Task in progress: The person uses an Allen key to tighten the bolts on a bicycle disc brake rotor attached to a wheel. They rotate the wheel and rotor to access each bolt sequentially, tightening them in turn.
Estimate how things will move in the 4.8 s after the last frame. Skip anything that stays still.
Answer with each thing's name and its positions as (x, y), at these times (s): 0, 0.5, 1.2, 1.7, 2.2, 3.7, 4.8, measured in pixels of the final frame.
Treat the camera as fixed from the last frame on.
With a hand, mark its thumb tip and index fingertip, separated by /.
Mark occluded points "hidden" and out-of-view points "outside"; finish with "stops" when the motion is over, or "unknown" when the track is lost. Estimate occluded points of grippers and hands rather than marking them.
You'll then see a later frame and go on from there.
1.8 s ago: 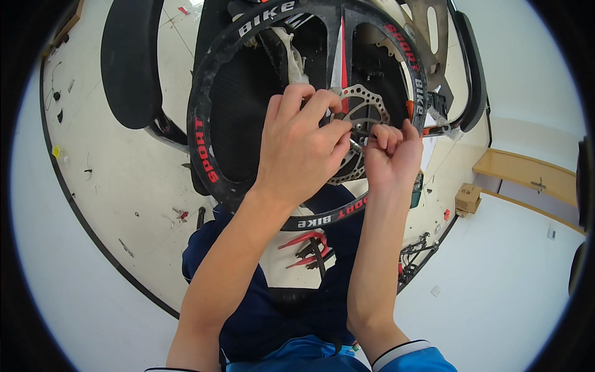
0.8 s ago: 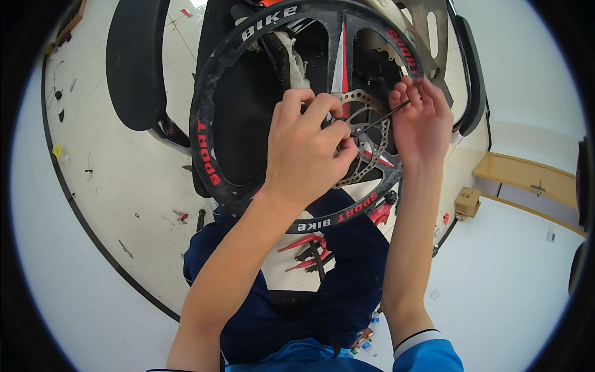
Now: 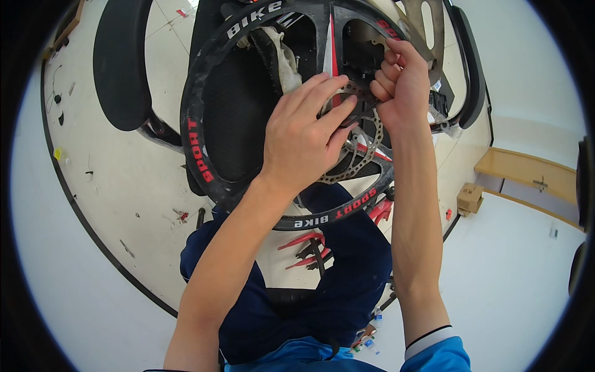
black bicycle wheel with brake rotor: (325, 112) (321, 116) (327, 115) (333, 116) stops
black Allen key: (371, 110) (341, 107) (368, 145) (360, 146) (365, 132) (374, 127) (360, 153)
left hand: (347, 125)/(352, 102) (345, 133)/(344, 120) (326, 135)/(344, 123) (328, 131)/(343, 122) (332, 127)/(341, 121) (344, 130)/(353, 123) (340, 137)/(348, 133)
right hand: (390, 38)/(395, 57) (302, 2)/(313, 28) (438, 130)/(427, 148) (418, 135)/(411, 151) (419, 108)/(414, 121) (454, 86)/(448, 111) (413, 137)/(409, 150)

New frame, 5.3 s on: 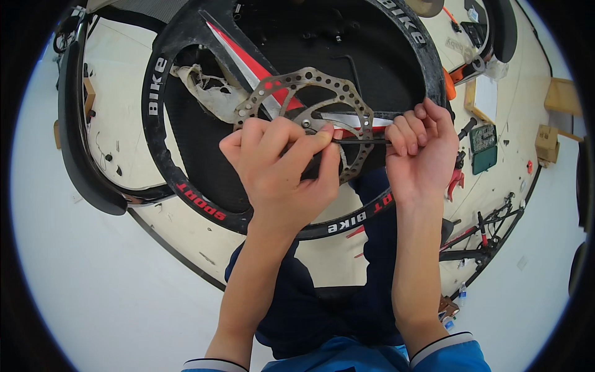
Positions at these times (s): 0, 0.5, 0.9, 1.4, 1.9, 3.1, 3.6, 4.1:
black Allen key: (367, 141) (365, 151) (367, 148) (366, 134) (365, 130) hidden hidden (376, 160)
left hand: (327, 140)/(328, 139) (326, 140)/(326, 139) (328, 140)/(326, 137) (326, 141)/(327, 142) (326, 140)/(328, 138) (333, 149)/(318, 138) (333, 141)/(318, 133) (348, 182)/(346, 176)
right hand: (429, 99)/(425, 119) (425, 111)/(421, 129) (443, 111)/(433, 132) (437, 74)/(430, 95) (429, 60)/(426, 85) (173, 105)/(207, 106) (190, 135)/(202, 119) (396, 147)/(389, 120)

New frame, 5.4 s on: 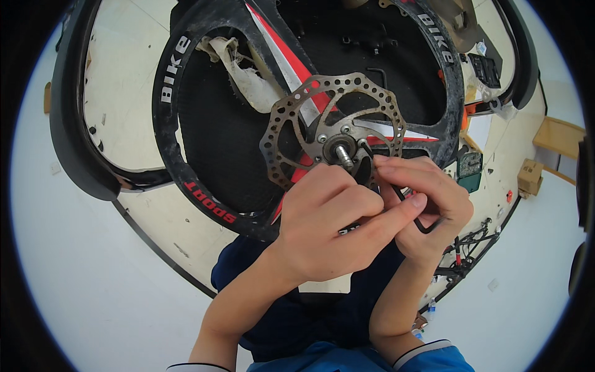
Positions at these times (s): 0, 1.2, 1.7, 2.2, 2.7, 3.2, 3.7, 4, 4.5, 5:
black Allen key: (398, 191) (387, 192) (391, 224) (376, 188) (387, 241) (375, 209) (373, 209) (371, 208) stops
left hand: (390, 212)/(412, 202) (378, 214)/(385, 210) (381, 204)/(400, 193) (381, 203)/(389, 190) (371, 211)/(392, 204) (371, 213)/(388, 211) (366, 213)/(382, 211) (362, 222)/(386, 205) (359, 216)/(385, 203) (357, 211)/(378, 207)
right hand: (384, 189)/(383, 167) (350, 147)/(370, 136) (360, 159)/(369, 137) (359, 154)/(374, 140) (354, 154)/(368, 137) (358, 151)/(373, 140) (364, 156)/(370, 143) (364, 158)/(370, 142) (365, 151)/(377, 144) (367, 157)/(370, 138)

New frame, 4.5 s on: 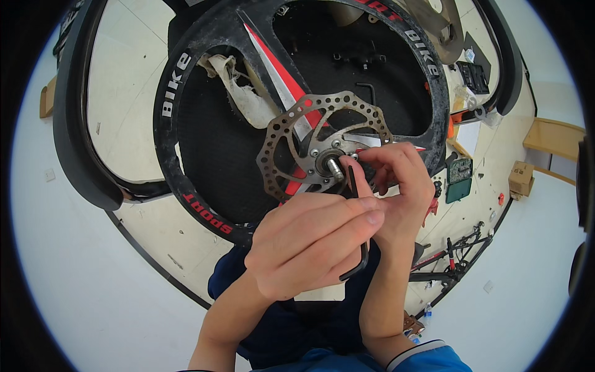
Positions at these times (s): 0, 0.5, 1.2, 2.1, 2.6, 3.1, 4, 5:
black Allen key: (359, 216) (357, 217) (357, 217) (349, 229) hidden hidden (249, 166) (302, 145)
left hand: (350, 224)/(373, 211) (348, 220)/(367, 215) (345, 223)/(366, 219) (344, 228)/(364, 222) outside outside (217, 161)/(242, 128) (322, 145)/(330, 123)
right hand: (354, 164)/(365, 157) (356, 169)/(359, 151) (351, 164)/(368, 155) (349, 164)/(363, 157) (352, 159)/(366, 151) (355, 160)/(362, 148) (355, 160)/(363, 150) (403, 115)/(402, 111)

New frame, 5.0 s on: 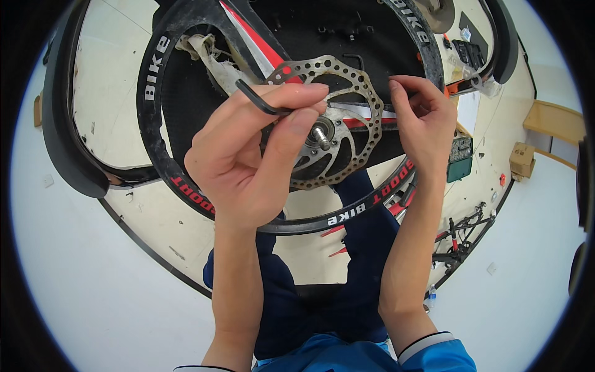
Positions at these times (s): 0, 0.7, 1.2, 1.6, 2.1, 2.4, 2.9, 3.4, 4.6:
black Allen key: (282, 112) (355, 168) (342, 174) (366, 162) (334, 149) (340, 143) (334, 148) (343, 152) (213, 129)
small silver rotor bolt: (322, 115) (322, 115) (322, 115) (321, 115) (322, 113) hidden hidden hidden (392, 90)
left hand: (303, 112)/(309, 87) (354, 160)/(353, 147) (337, 161)/(336, 158) (356, 176)/(377, 154) (327, 137)/(309, 129) (333, 137)/(310, 122) (351, 142)/(318, 130) (335, 130)/(357, 93) (255, 104)/(253, 73)
right hand: (395, 85)/(394, 82) (345, 155)/(348, 131) (346, 150)/(336, 123) (339, 158)/(342, 120) (320, 126)/(330, 110) (331, 125)/(330, 105) (330, 129)/(328, 108) (331, 124)/(330, 108) (396, 91)/(398, 82)

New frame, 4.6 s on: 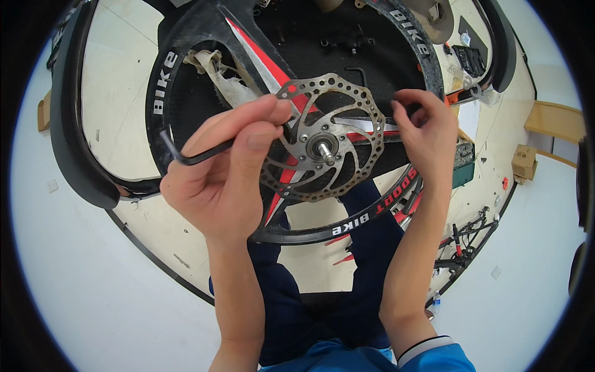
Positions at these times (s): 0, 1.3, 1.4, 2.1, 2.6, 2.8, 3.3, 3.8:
black Allen key: (223, 147) (308, 180) (314, 178) (329, 187) (339, 193) (336, 186) (341, 179) (344, 179)
left hand: (263, 124)/(261, 94) (323, 156)/(325, 135) (324, 158)/(329, 140) (311, 175)/(319, 160) (310, 182)/(316, 165) (313, 177)/(313, 166) (314, 167)/(315, 153) (301, 166)/(315, 146)
right hand: (397, 103)/(399, 94) (379, 143)/(386, 126) (369, 167)/(377, 143) (329, 208)/(324, 179) (326, 199)/(322, 177) (321, 188)/(330, 167) (324, 180)/(336, 156) (319, 180)/(331, 154)

